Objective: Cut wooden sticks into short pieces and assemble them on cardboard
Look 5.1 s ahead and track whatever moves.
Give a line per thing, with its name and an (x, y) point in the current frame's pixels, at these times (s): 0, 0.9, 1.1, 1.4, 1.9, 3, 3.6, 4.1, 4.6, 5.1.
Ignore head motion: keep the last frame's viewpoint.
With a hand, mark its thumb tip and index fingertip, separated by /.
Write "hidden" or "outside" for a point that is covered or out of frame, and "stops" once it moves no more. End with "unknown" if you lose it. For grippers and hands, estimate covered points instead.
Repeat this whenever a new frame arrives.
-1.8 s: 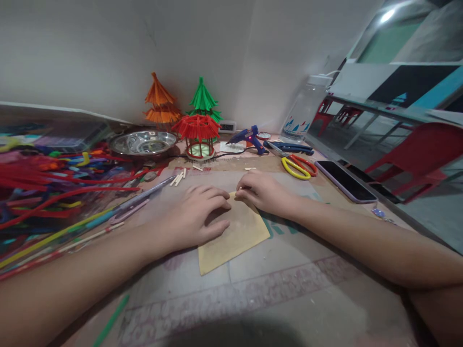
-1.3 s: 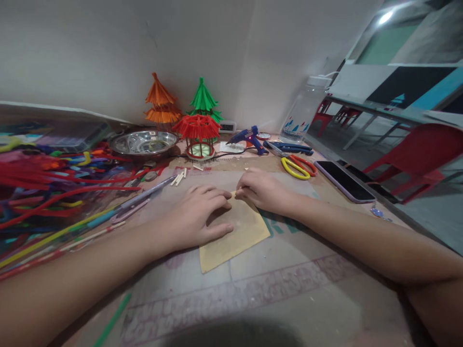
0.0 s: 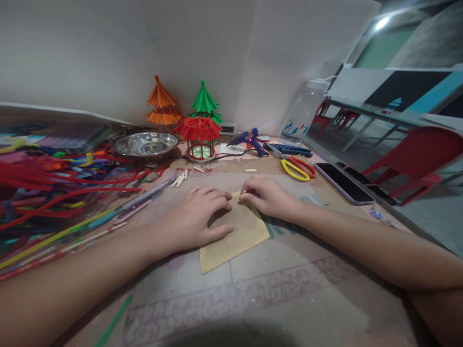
short wooden stick: (241, 196) (240, 197) (239, 194) (239, 193) (233, 197) (249, 181) (245, 178) (254, 168) stops
left hand: (232, 228)/(229, 214) (231, 228)/(229, 213) (232, 229)/(228, 213) (232, 227)/(229, 212) (231, 227)/(229, 212) (229, 224)/(231, 212) (228, 224)/(230, 211) (228, 224)/(229, 212) (200, 169)/(203, 172) (213, 168)/(212, 171)
right hand: (237, 195)/(242, 198) (236, 196)/(241, 200) (237, 196)/(242, 200) (237, 195)/(242, 199) (235, 199)/(237, 203) (250, 179)/(247, 186) (244, 178)/(245, 182) (255, 168)/(251, 168) stops

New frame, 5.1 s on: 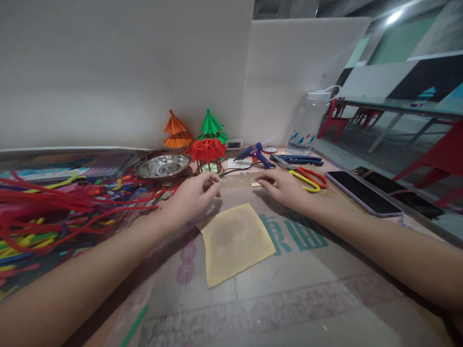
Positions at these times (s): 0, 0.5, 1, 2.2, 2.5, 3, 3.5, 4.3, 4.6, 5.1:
yellow sandpaper sheet: (235, 241) (235, 241) (235, 241) (235, 241) (235, 241) (235, 242) (239, 251) stops
short wooden stick: hidden (236, 210) (236, 213) (241, 212) (240, 215) (246, 209) (243, 207) (248, 208) stops
left hand: (219, 185)/(219, 188) (230, 214)/(235, 199) (234, 218)/(236, 205) (234, 213)/(232, 225) (235, 221)/(236, 223) (237, 240)/(239, 221) (241, 241)/(244, 226) stops
right hand: (259, 181)/(255, 183) (237, 216)/(234, 216) (237, 215)/(238, 221) (236, 217)/(238, 217) (242, 212)/(240, 215) (246, 208)/(246, 212) (243, 207)/(245, 210) (245, 206)/(249, 209) stops

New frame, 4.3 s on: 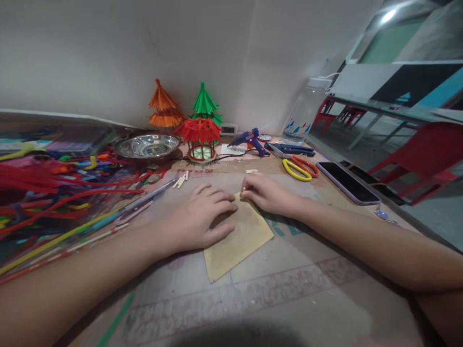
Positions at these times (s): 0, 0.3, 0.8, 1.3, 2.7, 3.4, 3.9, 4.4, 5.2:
yellow sandpaper sheet: (234, 237) (234, 237) (233, 237) (233, 236) (228, 234) (228, 234) (228, 233) (229, 224) (230, 227)
short wooden stick: (242, 194) (242, 193) (240, 191) (238, 192) (239, 190) (243, 198) (244, 184) (250, 169) (242, 194)
left hand: (234, 227)/(238, 213) (233, 226)/(238, 214) (233, 226)/(237, 214) (233, 227)/(237, 213) (229, 225)/(238, 222) (228, 226)/(238, 222) (228, 219)/(236, 216) (221, 170)/(227, 170) (233, 222)/(233, 208)
right hand: (239, 192)/(243, 195) (239, 193)/(243, 196) (239, 194)/(244, 197) (240, 192)/(244, 195) (239, 190)/(239, 194) (240, 198)/(242, 201) (240, 186)/(245, 189) (244, 172)/(250, 177) (239, 195)/(242, 199)

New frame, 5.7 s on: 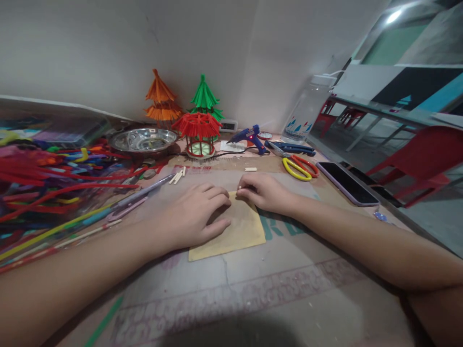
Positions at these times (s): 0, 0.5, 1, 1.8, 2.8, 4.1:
short wooden stick: (238, 191) (241, 197) (240, 194) (238, 198) (243, 189) (252, 168)
left hand: (231, 220)/(230, 208) (230, 221)/(229, 210) (229, 220)/(230, 207) (229, 219)/(233, 207) (228, 218)/(234, 208) (201, 179)/(205, 180)
right hand: (240, 195)/(245, 198) (240, 197)/(244, 201) (240, 193)/(240, 196) (238, 196)/(241, 200) (244, 191)/(247, 187) (255, 170)/(251, 170)

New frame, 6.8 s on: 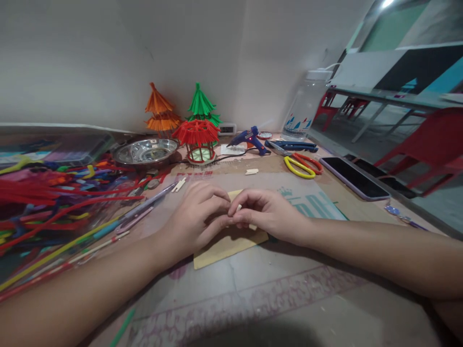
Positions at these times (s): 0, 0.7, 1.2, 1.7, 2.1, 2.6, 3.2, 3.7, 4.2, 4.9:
short wooden stick: (237, 206) (236, 204) (237, 204) (236, 202) (242, 198) (241, 208) (244, 202) (242, 200) (243, 202) (239, 204)
left hand: (233, 215)/(230, 214) (233, 214)/(231, 214) (235, 216)/(231, 214) (232, 211)/(227, 211) (230, 210)/(229, 211) (228, 225)/(235, 216) (232, 222)/(232, 210) (232, 228)/(239, 216) stops
right hand: (229, 218)/(232, 217) (229, 209)/(227, 213) (232, 199)/(231, 210) (237, 194)/(228, 207) (236, 197)/(240, 206) (240, 214)/(244, 215) (244, 197)/(244, 202) (240, 198)/(241, 202) (241, 203)/(241, 206) (241, 204)/(242, 207)

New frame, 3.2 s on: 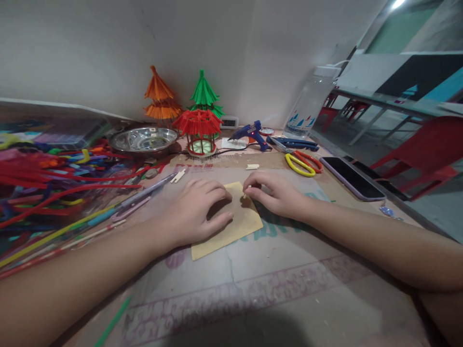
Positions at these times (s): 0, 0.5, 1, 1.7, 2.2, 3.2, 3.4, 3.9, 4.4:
right hand: (245, 191)/(244, 196) (240, 192)/(241, 196) (240, 197)/(241, 200) (241, 198)/(241, 201) (241, 200)/(241, 203) stops

